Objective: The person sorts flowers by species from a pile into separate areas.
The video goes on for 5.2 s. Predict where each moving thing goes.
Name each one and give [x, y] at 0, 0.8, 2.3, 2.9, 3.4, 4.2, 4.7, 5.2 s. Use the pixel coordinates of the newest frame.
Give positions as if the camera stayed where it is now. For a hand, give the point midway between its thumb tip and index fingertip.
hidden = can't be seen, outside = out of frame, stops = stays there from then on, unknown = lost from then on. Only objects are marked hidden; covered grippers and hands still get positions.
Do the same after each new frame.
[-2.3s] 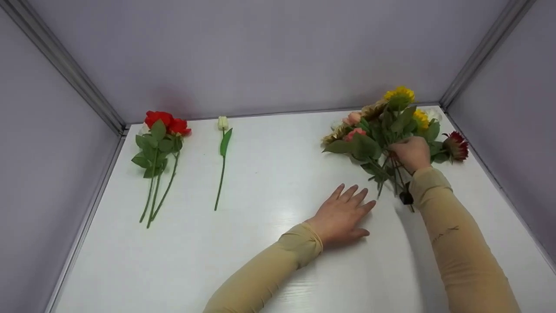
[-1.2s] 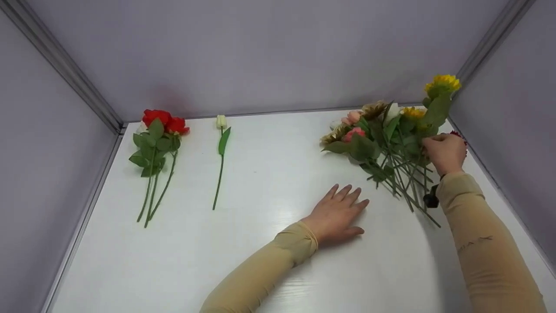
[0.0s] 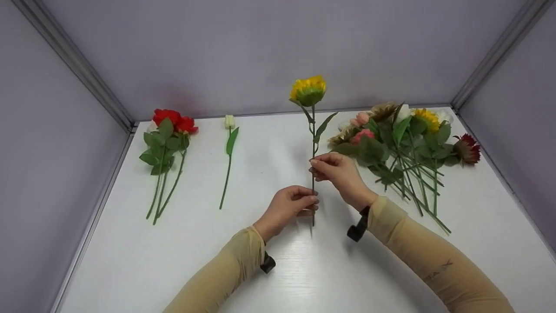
yellow sunflower: [314, 139] [308, 144] [282, 146] stops
white rose: [413, 144] [413, 144] [413, 144] [413, 144] [413, 144] [415, 146] [416, 146] [429, 144]
left hand: [316, 195] [308, 192] [285, 182] [291, 172] [344, 190] unknown
right hand: [311, 161] [305, 158] [309, 167] [332, 158] [392, 144] [420, 164] [419, 165] [431, 163]

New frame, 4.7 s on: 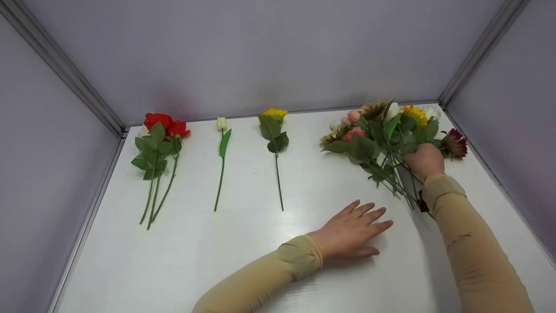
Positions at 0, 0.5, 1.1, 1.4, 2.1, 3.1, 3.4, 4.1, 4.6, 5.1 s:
white rose: [405, 142] [417, 139] [422, 131] [395, 128] [309, 143] [300, 152] [287, 155] [178, 157] [184, 162] [186, 162]
left hand: [384, 235] [380, 233] [371, 223] [356, 206] [306, 198] [298, 196] [287, 195] [174, 189] [174, 191] [180, 181]
right hand: [409, 160] [421, 159] [419, 145] [391, 142] [305, 161] [296, 165] [284, 167] [246, 187] [231, 192] [241, 188]

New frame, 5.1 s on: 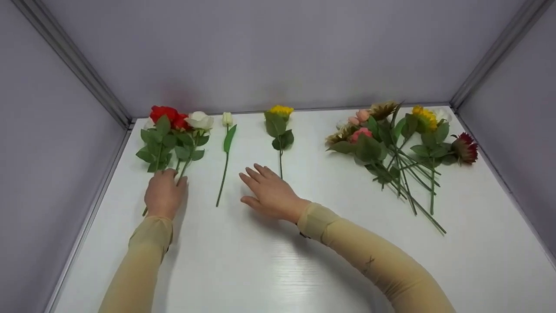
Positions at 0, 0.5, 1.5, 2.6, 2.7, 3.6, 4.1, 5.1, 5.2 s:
tan sunflower: [396, 150] [396, 150] [397, 151] [404, 147] [407, 146] [332, 151] [320, 153] [289, 147] [290, 147]
left hand: [184, 174] [262, 174] [377, 236] unknown
right hand: [244, 185] [307, 155] [398, 147] [406, 151] [405, 147] [332, 151] [321, 155] [304, 154] [302, 155]

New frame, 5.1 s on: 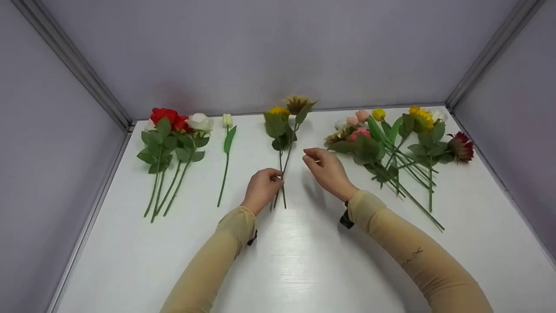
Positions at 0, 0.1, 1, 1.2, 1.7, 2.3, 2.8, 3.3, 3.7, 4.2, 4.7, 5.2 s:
pink tulip: [387, 143] [387, 143] [387, 143] [387, 143] [387, 143] [387, 143] [391, 143] [401, 137] [383, 135] [323, 141] [307, 154] [303, 155]
left hand: [285, 176] [283, 175] [283, 174] [286, 169] [333, 178] [377, 215] unknown
right hand: [304, 154] [302, 155] [308, 159] [318, 155] [372, 140] [411, 151] [410, 160] [417, 158] [386, 150] [326, 167] [309, 182] [302, 194]

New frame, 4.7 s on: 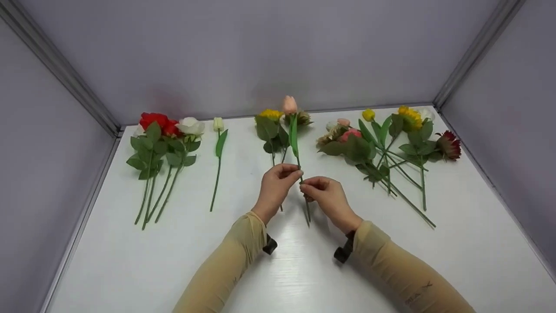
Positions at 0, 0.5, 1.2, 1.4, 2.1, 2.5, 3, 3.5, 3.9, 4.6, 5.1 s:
pink tulip: [297, 156] [293, 158] [288, 161] [274, 160] [218, 159] [220, 161] [223, 161] [230, 158] stops
left hand: [302, 168] [297, 169] [293, 174] [279, 169] [218, 165] [218, 166] [220, 164] [250, 150] [300, 162] [368, 200] [382, 217]
right hand: [302, 183] [295, 196] [291, 207] [286, 201] [262, 185] unknown

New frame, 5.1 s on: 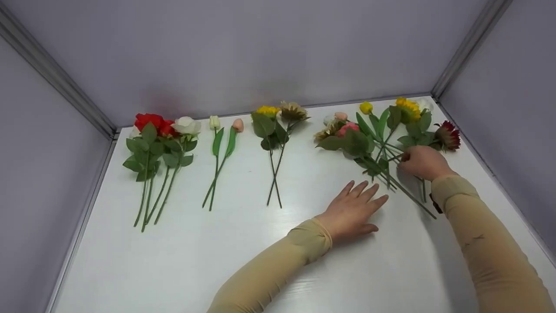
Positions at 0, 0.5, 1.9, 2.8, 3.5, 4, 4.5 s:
pink tulip: [375, 140] [377, 140] [281, 157] [280, 159] [218, 154] [218, 158] [219, 159]
left hand: [381, 210] [373, 207] [289, 156] [287, 167] [223, 159] stops
right hand: [401, 162] [400, 161] [290, 196] [284, 204] [261, 195] [258, 196] [268, 191]

